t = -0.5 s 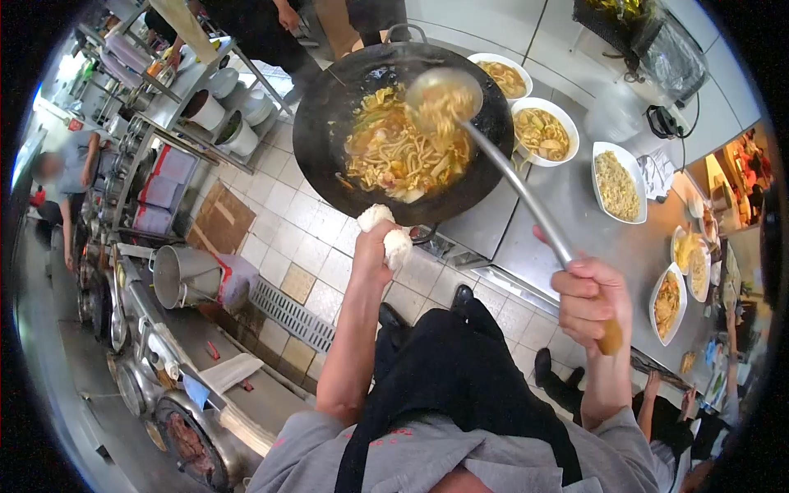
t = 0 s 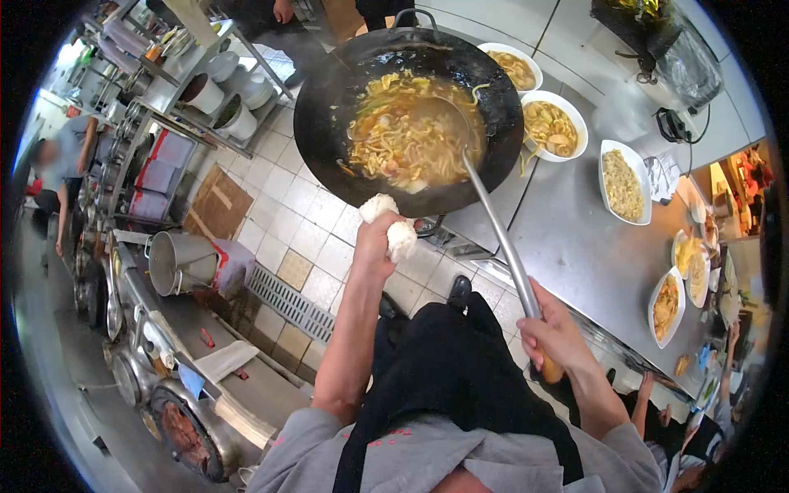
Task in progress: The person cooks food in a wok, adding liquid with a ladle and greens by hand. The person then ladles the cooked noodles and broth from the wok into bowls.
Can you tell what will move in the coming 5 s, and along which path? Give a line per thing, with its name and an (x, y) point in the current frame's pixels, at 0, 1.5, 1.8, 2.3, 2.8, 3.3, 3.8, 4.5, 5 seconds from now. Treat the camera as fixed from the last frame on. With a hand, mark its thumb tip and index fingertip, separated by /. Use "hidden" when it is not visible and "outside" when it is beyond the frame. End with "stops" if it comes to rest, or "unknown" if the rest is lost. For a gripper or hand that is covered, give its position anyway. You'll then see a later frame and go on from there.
large black wok: (408, 122) (422, 124) (448, 119) (441, 75) (450, 53) (467, 52) (470, 56) (482, 52) (485, 58)
long metal ladle with wooden handle: (492, 219) (542, 237) (613, 196) (634, 112) (596, 115) (618, 123) (615, 112) (614, 124) (605, 124)
white cloth pot holder: (391, 226) (392, 236) (404, 235) (404, 193) (406, 154) (432, 142) (433, 151) (446, 140) (452, 146)
left hand: (399, 214)/(402, 209) (397, 226)/(398, 223) (411, 222)/(416, 214) (424, 188)/(415, 179) (409, 137)/(409, 134) (435, 128)/(433, 123) (437, 134)/(435, 128) (448, 118)/(444, 116) (453, 123)/(453, 118)
right hand: (521, 326)/(521, 277) (601, 320)/(558, 291) (658, 276)/(624, 242) (658, 159)/(638, 136) (607, 180)/(600, 148) (640, 180)/(618, 158) (633, 160)/(618, 141) (630, 170)/(612, 148) (626, 180)/(607, 159)

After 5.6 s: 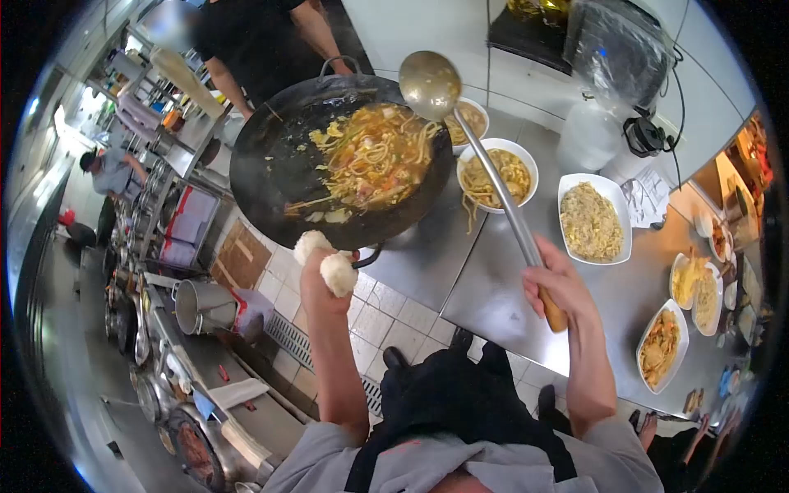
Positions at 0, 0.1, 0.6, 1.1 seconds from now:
large black wok: (341, 163) (330, 173) (267, 243) (237, 258)
long metal ladle with wooden handle: (492, 175) (461, 176) (379, 278) (282, 369)
white cloth pot holder: (328, 263) (324, 274) (276, 324) (259, 325)
left hand: (328, 250)/(330, 245) (324, 262)/(325, 256) (276, 315)/(278, 310) (263, 318)/(255, 310)
right hand: (525, 271)/(517, 232) (495, 262)/(491, 216) (420, 381)/(432, 328) (300, 432)/(309, 400)

